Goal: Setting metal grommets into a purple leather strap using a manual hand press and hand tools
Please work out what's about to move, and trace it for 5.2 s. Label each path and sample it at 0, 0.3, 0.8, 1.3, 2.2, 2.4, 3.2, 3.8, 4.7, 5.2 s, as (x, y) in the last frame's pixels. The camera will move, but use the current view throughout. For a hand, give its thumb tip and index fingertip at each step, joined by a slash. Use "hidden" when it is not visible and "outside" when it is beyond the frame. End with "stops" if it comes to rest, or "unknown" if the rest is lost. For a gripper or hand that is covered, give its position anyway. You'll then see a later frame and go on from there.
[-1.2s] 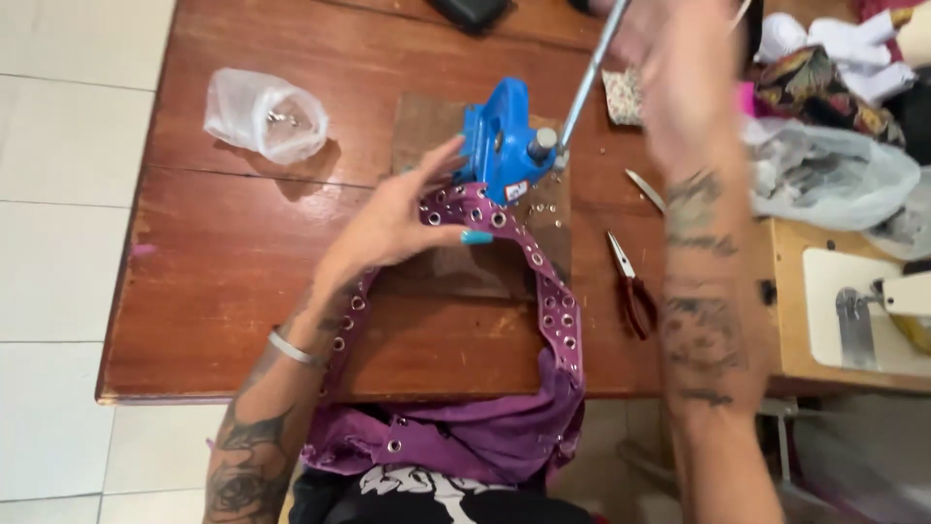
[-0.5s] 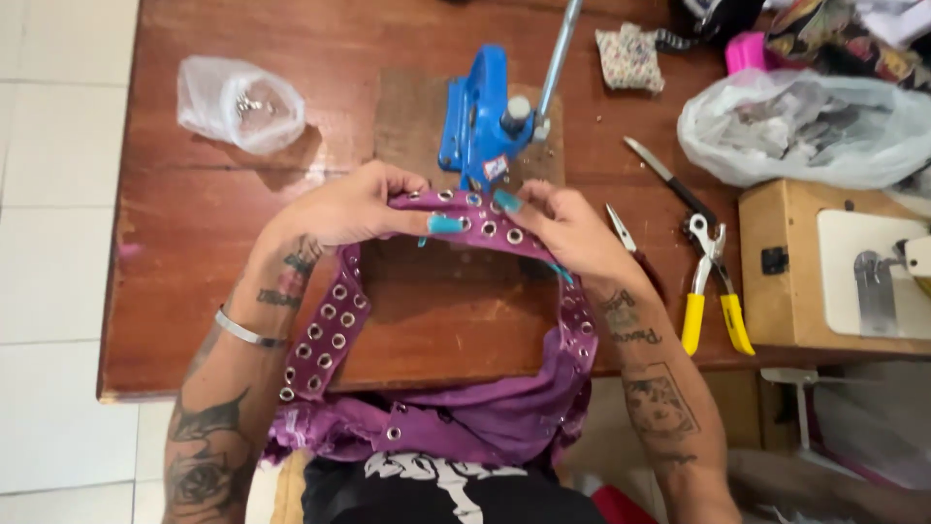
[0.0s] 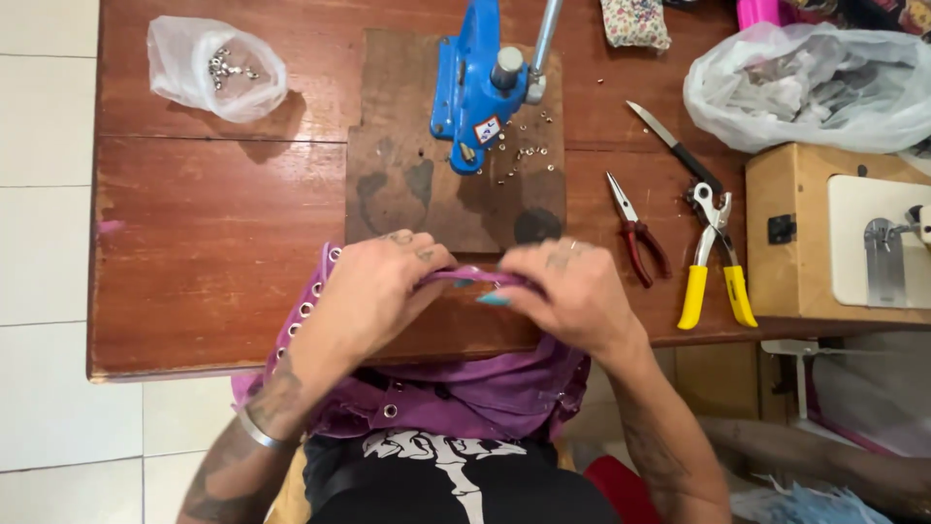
purple grommeted strap with attached fabric: (471, 275) (454, 294) (449, 292) (443, 296) (442, 297) (445, 296) (449, 302) (512, 275) (465, 299) (496, 290)
left hand: (453, 292)/(443, 279) (434, 309)/(434, 291) (427, 303)/(428, 288) (424, 305)/(425, 290) (423, 305)/(428, 289) (428, 308)/(433, 289) (430, 314)/(432, 299) (458, 293)/(425, 289) (418, 304)/(386, 289) (458, 287)/(443, 282)
right hand: (495, 291)/(501, 264) (433, 171)/(454, 152) (502, 174)/(501, 138) (457, 166)/(463, 152) (456, 162)/(457, 155) (451, 163)/(456, 152) (484, 211)/(523, 192) (590, 258)/(595, 261) (491, 346)/(492, 288) (629, 237)/(678, 216)

